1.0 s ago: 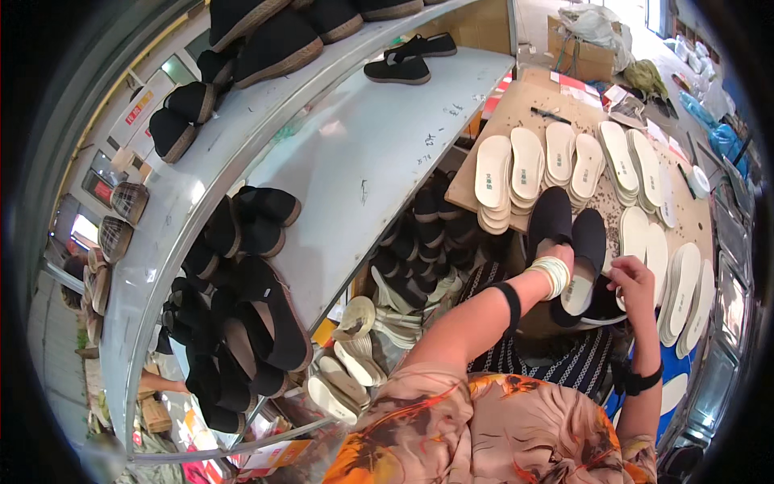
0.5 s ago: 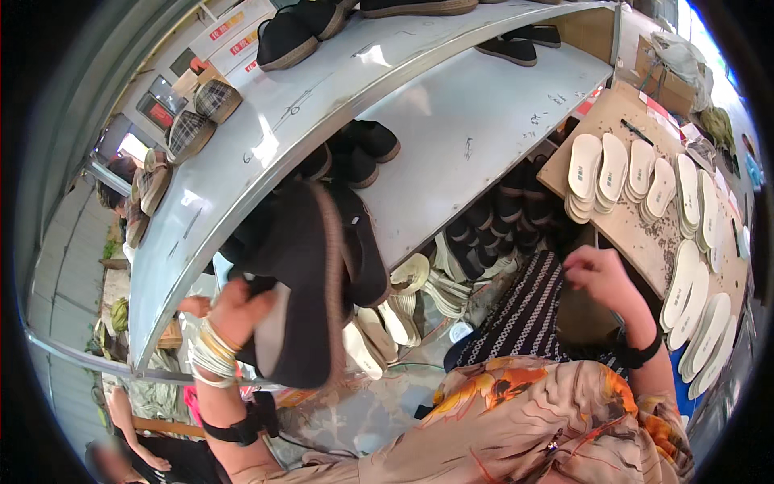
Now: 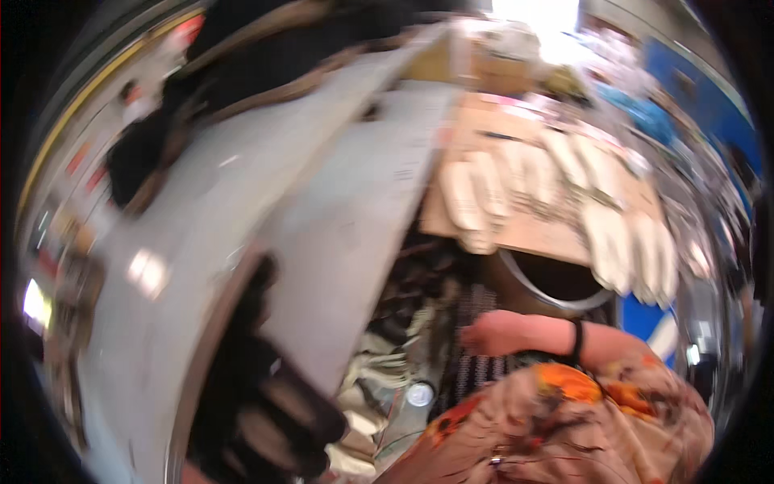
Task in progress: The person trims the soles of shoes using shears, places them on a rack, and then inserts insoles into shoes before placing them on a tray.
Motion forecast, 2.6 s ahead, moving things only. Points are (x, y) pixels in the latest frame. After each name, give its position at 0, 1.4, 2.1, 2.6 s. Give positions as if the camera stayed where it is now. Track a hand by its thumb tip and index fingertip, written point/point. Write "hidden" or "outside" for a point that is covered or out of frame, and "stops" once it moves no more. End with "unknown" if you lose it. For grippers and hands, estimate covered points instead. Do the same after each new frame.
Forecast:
pair of black slip-on shoes: hidden (714, 306) (548, 260) (532, 269)
black-handled shears: hidden (692, 349) (692, 349) (672, 377)
left hand: (199, 441)/(189, 430) (560, 289)/(566, 280) (541, 254)/(520, 257) (522, 274)/(514, 274)
right hand: (474, 353)/(469, 346) (711, 302)/(712, 309) (655, 353)/(656, 357) (655, 388)/(656, 383)

